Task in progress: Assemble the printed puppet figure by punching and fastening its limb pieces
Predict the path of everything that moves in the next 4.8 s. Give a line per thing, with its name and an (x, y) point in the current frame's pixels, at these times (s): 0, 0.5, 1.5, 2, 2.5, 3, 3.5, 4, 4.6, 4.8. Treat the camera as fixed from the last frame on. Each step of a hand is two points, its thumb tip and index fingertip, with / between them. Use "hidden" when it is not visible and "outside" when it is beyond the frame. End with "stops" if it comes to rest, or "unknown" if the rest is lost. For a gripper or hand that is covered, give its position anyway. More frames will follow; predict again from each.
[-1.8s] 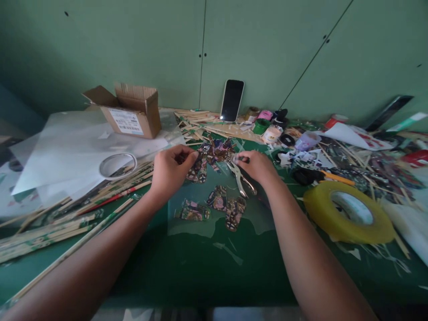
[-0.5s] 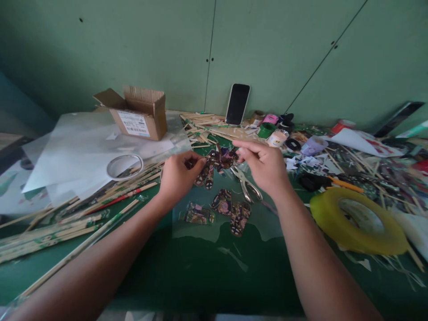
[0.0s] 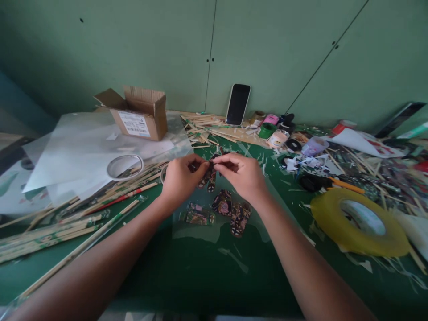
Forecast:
left hand: (207, 164)/(206, 169) (208, 168)/(207, 173) (213, 167)/(214, 168) (213, 167)/(214, 169) (214, 167)/(215, 170) (212, 166)/(215, 170) (213, 168)/(214, 170) (212, 167)/(214, 170) (215, 171)/(220, 164) (213, 170)/(219, 163)
right hand: (215, 165)/(212, 165) (213, 168)/(213, 165) (219, 165)/(221, 167) (219, 166)/(218, 163) (219, 165)/(220, 166) (219, 166)/(218, 166) (220, 166)/(222, 170) (219, 166)/(222, 169) (219, 167)/(220, 174) (219, 166)/(221, 173)

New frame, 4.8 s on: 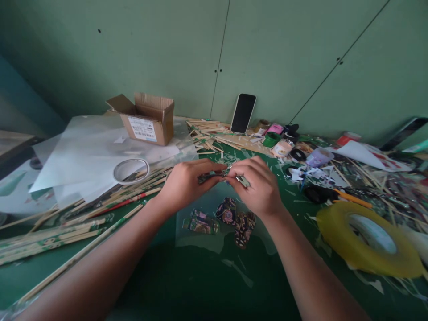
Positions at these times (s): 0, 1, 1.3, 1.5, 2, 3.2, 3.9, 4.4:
printed puppet figure: (219, 175) (222, 175) (224, 165) (229, 158) (232, 172) (223, 159) (206, 155) (193, 145)
metal hole punch pliers: (243, 181) (243, 181) (243, 181) (243, 181) (243, 181) hidden (250, 191) (247, 174)
left hand: (220, 177)/(226, 170) (222, 175)/(221, 175) (214, 162)/(213, 167) (214, 159)/(214, 166) (228, 179)/(219, 186) (225, 176)/(217, 177) (209, 159)/(200, 168) (195, 151)/(194, 155)
right hand: (227, 174)/(228, 181) (227, 172)/(229, 178) (240, 167)/(243, 166) (233, 164)/(242, 181) (233, 160)/(242, 178) (223, 170)/(226, 172) (241, 183)/(252, 186) (251, 184)/(249, 187)

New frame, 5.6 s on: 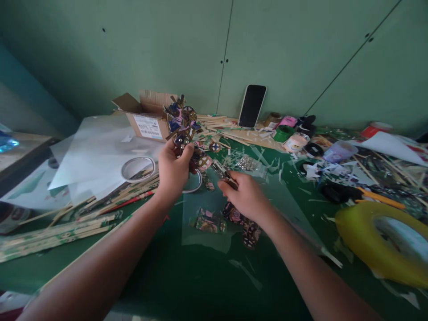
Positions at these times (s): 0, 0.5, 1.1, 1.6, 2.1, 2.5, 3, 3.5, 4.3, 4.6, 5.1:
printed puppet figure: (185, 137) (188, 135) (187, 136) (191, 136) (204, 137) (203, 141) (206, 142) (205, 142) stops
left hand: (192, 145)/(189, 149) (194, 146)/(188, 150) (195, 143)/(188, 145) (203, 148)/(194, 146) (206, 158)/(201, 152) (215, 164)/(206, 156) (215, 160)/(203, 156) (214, 161)/(205, 155) (218, 161)/(206, 154) stops
right hand: (219, 183)/(226, 190) (222, 182)/(223, 184) (220, 177)/(234, 183) (223, 179)/(229, 185) (230, 177)/(230, 179) (227, 178)/(239, 186) (220, 182)/(224, 186) (221, 182)/(229, 189) (220, 181)/(237, 190) stops

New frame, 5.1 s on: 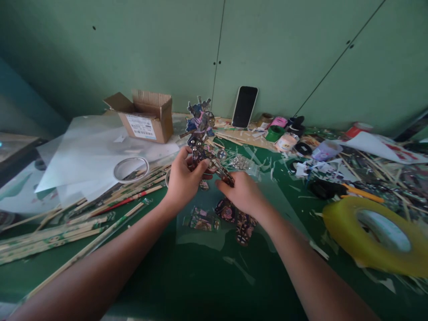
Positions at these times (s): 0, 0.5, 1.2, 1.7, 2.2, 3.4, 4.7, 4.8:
printed puppet figure: (200, 139) (202, 143) (197, 145) (197, 146) (218, 160) (224, 186) stops
metal hole punch pliers: (223, 175) (224, 173) (221, 173) (220, 172) (245, 155) (242, 166) (241, 164) (238, 164)
purple printed puppet limb piece: (226, 210) (226, 210) (226, 210) (226, 210) (226, 210) (226, 210) (223, 187) (222, 186)
left hand: (211, 160)/(200, 156) (214, 163)/(202, 157) (212, 168)/(205, 165) (207, 168)/(202, 162) (221, 173)/(215, 175) (212, 178)/(218, 175) (228, 188)/(231, 180) (228, 182)/(227, 167)
right hand: (215, 182)/(232, 188) (222, 179)/(232, 188) (219, 181)/(225, 190) (220, 180)/(225, 187) (236, 158)/(245, 177) (241, 173)/(240, 178) (231, 171)/(244, 183) (227, 175)/(237, 182)

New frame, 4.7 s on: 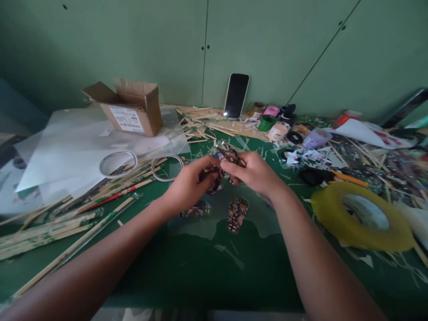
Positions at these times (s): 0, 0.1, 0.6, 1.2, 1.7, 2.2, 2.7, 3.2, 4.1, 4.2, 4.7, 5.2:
metal hole punch pliers: (229, 155) (226, 154) (228, 145) (214, 163) (215, 164) (214, 164) (213, 163) (214, 163) (213, 163) (212, 164) (226, 152) hidden
purple printed puppet limb piece: (211, 178) (211, 178) (195, 153) (185, 149) (189, 151) (187, 148) (187, 148) (189, 148) (188, 149) (188, 150) (190, 148) hidden
left hand: (217, 179)/(221, 171) (217, 173)/(215, 159) (206, 157)/(200, 175) (192, 156)/(188, 172) (197, 159)/(194, 174) (199, 155)/(199, 174) (197, 156)/(198, 178) (198, 156)/(199, 177) (195, 160)/(192, 175) (195, 159)/(191, 175) (201, 156)/(199, 172) unknown
right hand: (219, 162)/(233, 174) (216, 166)/(227, 173) (215, 154)/(225, 168) (208, 169)/(218, 179) (210, 170)/(215, 178) (207, 172)/(219, 181) (210, 174)/(219, 182) (212, 173)/(222, 180) (211, 169)/(215, 176) (211, 169)/(216, 177) (228, 159)/(232, 166) (227, 164)/(220, 147)

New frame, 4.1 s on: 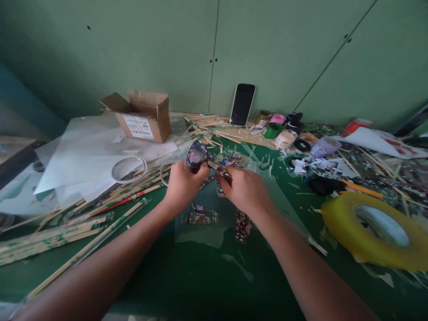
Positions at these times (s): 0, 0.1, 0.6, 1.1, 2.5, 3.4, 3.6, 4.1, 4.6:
printed puppet figure: (221, 185) (221, 185) (221, 185) (221, 185) (213, 171) (205, 146) (206, 149) stops
metal hole punch pliers: (221, 170) (221, 171) (235, 159) hidden (282, 176) stops
purple printed puppet limb piece: (197, 156) (198, 156) (199, 155) hidden (227, 168) (224, 173) (225, 177) stops
right hand: (219, 176)/(223, 183) (219, 176)/(223, 183) (236, 166)/(240, 173) (236, 171)/(229, 154) (223, 173)/(228, 179) (230, 170)/(243, 186) stops

